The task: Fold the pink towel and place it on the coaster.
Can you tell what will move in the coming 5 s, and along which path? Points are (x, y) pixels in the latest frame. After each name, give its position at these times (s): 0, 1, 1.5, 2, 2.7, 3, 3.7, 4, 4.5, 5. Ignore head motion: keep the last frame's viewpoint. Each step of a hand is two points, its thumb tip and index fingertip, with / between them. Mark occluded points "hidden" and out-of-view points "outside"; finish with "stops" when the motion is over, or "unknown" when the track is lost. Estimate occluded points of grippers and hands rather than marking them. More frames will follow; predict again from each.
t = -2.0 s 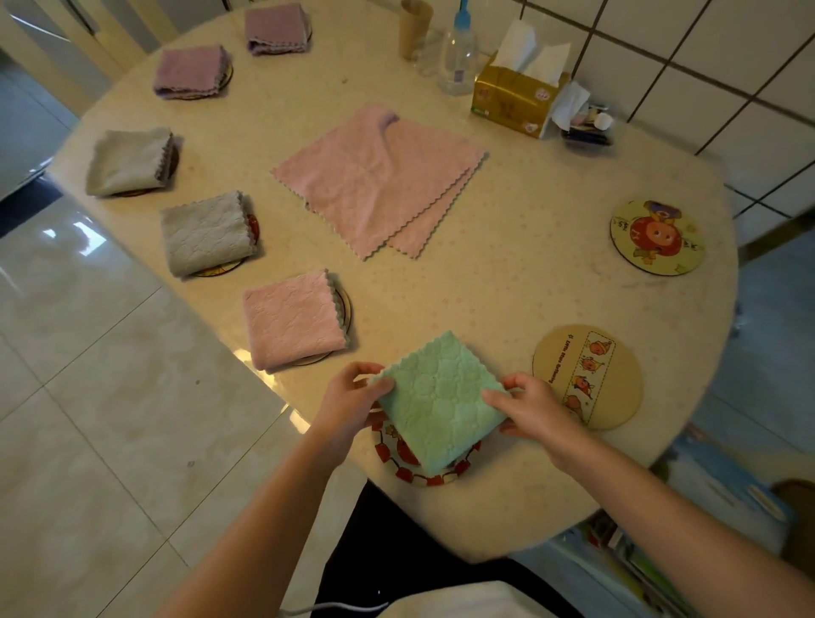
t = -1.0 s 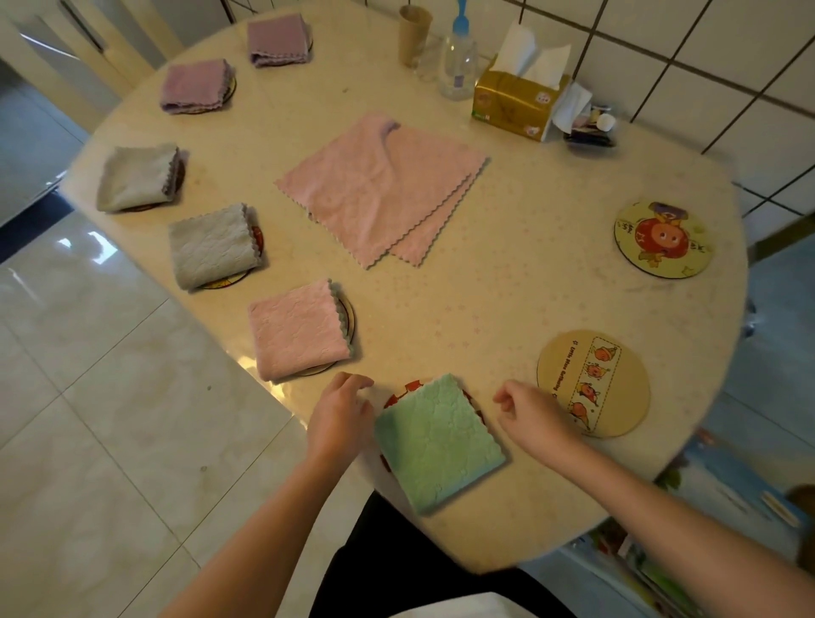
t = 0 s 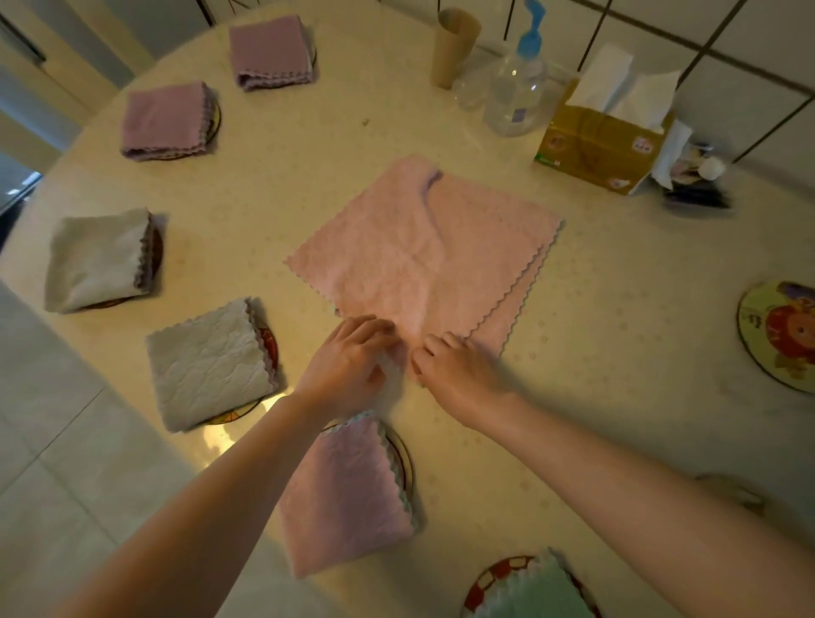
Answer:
pink and green two-sided towel: (420, 252) (392, 207) (580, 248) (689, 534) (663, 474) (630, 443) (619, 431) (646, 445) (641, 447) (637, 444)
left hand: (376, 368)/(395, 344) (319, 241)/(331, 228) (408, 252)/(423, 229) (559, 588)/(580, 555) (553, 455)/(548, 458) (531, 411)/(523, 423) (521, 397)/(508, 414) (600, 477)/(602, 443) (582, 539)/(569, 476) (570, 539)/(558, 476)
right hand: (427, 374)/(420, 362) (443, 212)/(451, 212) (790, 201)/(792, 200) outside/(789, 607) (782, 444)/(773, 439) (731, 402)/(724, 404) (723, 386)/(730, 394) (753, 470)/(741, 435) (774, 542)/(729, 483) (771, 521)/(713, 469)

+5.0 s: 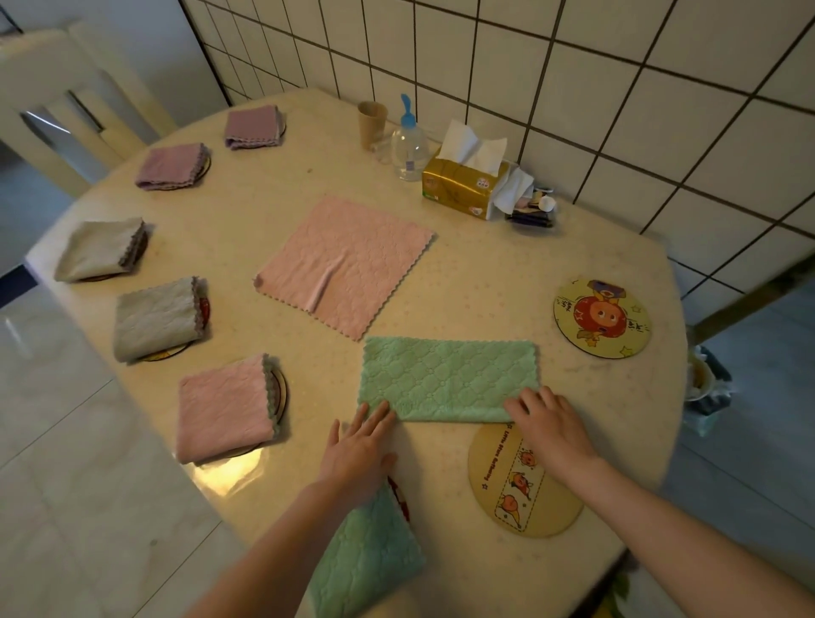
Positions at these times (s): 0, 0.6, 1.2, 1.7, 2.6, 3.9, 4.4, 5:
pink and green two-sided towel: (450, 378) (457, 418) (442, 471) (445, 448) (430, 429) (435, 430) (473, 426) (532, 488)
left hand: (391, 448)/(392, 403) (440, 473)/(446, 409) (449, 544)/(463, 488) (422, 507)/(445, 473) (397, 428)/(401, 439) (401, 409)/(396, 401) (431, 433)/(430, 411) (475, 501)/(474, 499)
right hand: (549, 441)/(509, 403) (512, 505)/(493, 485) (527, 493)/(464, 463) (527, 482)/(492, 460) (476, 405)/(484, 427) (460, 447)/(477, 419) (516, 420)/(517, 407) (563, 457)/(570, 450)

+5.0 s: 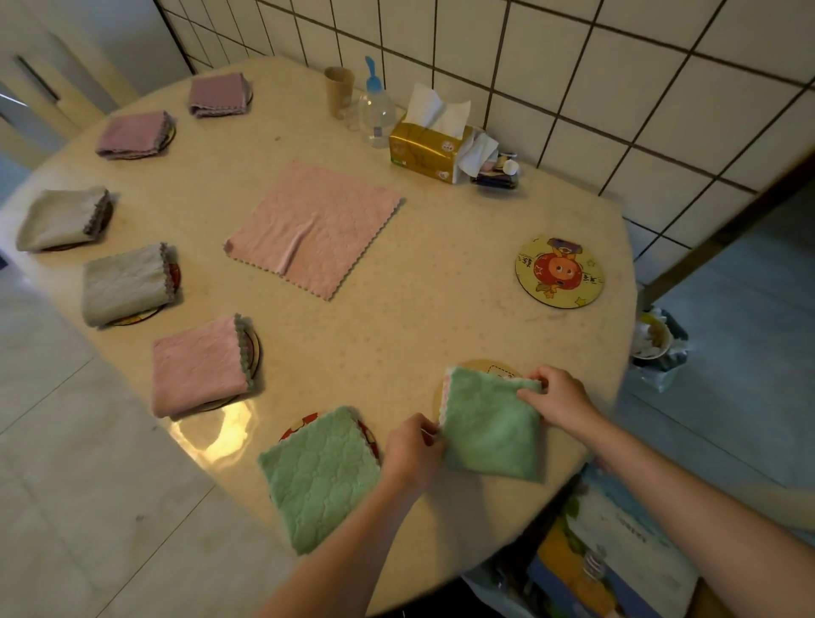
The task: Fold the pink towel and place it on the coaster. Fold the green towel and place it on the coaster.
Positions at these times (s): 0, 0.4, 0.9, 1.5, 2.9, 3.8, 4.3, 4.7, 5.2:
pink and green two-sided towel: (315, 228) (315, 228) (315, 228) (314, 225) (309, 284) (340, 286) (330, 271) stops
left hand: (439, 437)/(437, 435) (398, 412)/(405, 405) (272, 300)/(284, 288) (229, 270)/(252, 253) (222, 289)/(230, 280) (282, 225)/(280, 226) (287, 318)/(314, 294) (253, 307)/(270, 282) (254, 286)/(265, 261)
right hand: (520, 395)/(527, 389) (502, 363)/(497, 348) (359, 305)/(356, 302) (333, 314)/(322, 294) (349, 339)/(345, 331) (405, 270)/(407, 275) (354, 313)/(345, 296) (368, 349)/(352, 315) (368, 338)/(346, 311)

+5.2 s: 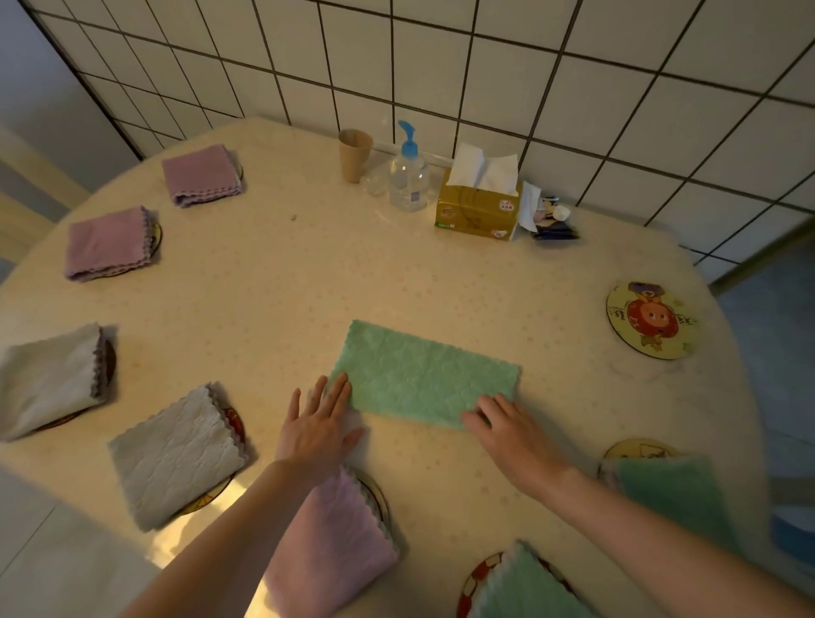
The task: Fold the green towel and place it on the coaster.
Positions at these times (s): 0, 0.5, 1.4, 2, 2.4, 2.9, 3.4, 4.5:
pink and green two-sided towel: (427, 375) (417, 418) (393, 407) (387, 407) (390, 407) (393, 406) (406, 393) (695, 379)
left hand: (364, 426)/(345, 380) (412, 492)/(422, 466) (374, 427)/(376, 448) (360, 419)/(368, 426) (332, 395)/(318, 392) (351, 394)/(339, 380) (362, 392)/(361, 392) (664, 404)/(658, 404)
right hand: (515, 455)/(480, 429) (443, 497)/(432, 489) (431, 392)/(435, 402) (423, 381)/(427, 383) (445, 388)/(457, 381) (420, 416)/(425, 420) (420, 401)/(425, 396) (717, 364)/(715, 350)

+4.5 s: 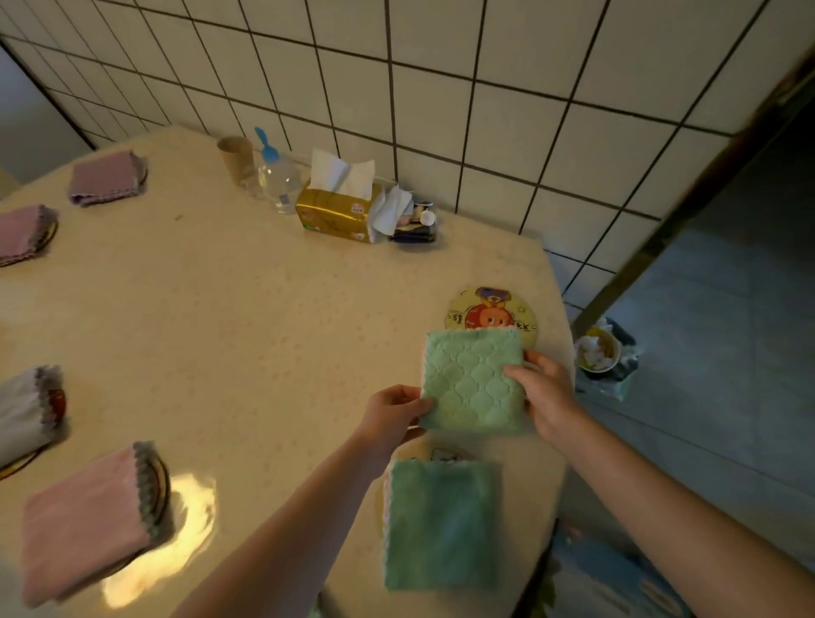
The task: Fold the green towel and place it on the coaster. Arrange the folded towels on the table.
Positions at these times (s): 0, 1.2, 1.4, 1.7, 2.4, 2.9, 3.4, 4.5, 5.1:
pink and green two-sided towel: (441, 524) (441, 524) (441, 524) (441, 524) (441, 523) (442, 517) (441, 502) (452, 490) (452, 490)
pink and green two-sided towel: (474, 380) (495, 327) (495, 326) (496, 326) (494, 326) (491, 325) (487, 318) (502, 317) (502, 317)
left hand: (434, 403)/(426, 402) (442, 355)/(440, 354) (424, 375)/(423, 375) (416, 433)/(401, 429) (411, 492)/(387, 492) (423, 483)/(399, 472) (427, 468)/(413, 443) (354, 472)/(347, 448) (109, 534)/(107, 525)
right hand: (501, 367)/(508, 353) (535, 313)/(545, 309) (542, 318)/(547, 311) (528, 320)/(533, 328) (513, 311)/(521, 315) (505, 312)/(510, 312) (510, 319)/(508, 313) (492, 387)/(491, 365) (279, 582)/(292, 560)

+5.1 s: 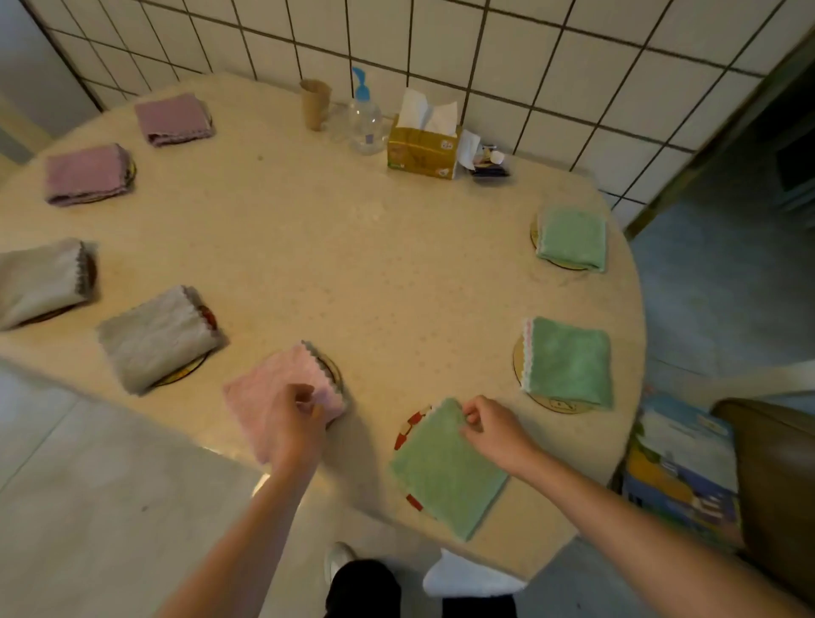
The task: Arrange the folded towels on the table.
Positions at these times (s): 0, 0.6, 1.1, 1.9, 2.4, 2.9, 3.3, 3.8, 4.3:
green folded towel: (450, 469) (452, 467) (452, 468) (431, 463) (448, 464) (460, 465) (467, 457) stops
pink folded towel: (283, 399) (286, 399) (285, 395) (293, 393) (288, 392) (287, 391) (294, 385) stops
left hand: (319, 401)/(315, 395) (274, 424)/(250, 429) (268, 406)/(261, 407) (269, 398)/(269, 379) (265, 388)/(259, 378) (249, 371)/(239, 371) (209, 374)/(208, 364) (22, 353)/(29, 345) (3, 301)/outside
right hand: (463, 426)/(465, 413) (448, 441)/(471, 420) (449, 438)/(472, 423) (451, 459)/(450, 442) (469, 459)/(476, 447) (490, 467)/(522, 436) (404, 389)/(399, 367) (206, 350)/(209, 336) (186, 315)/(205, 311)

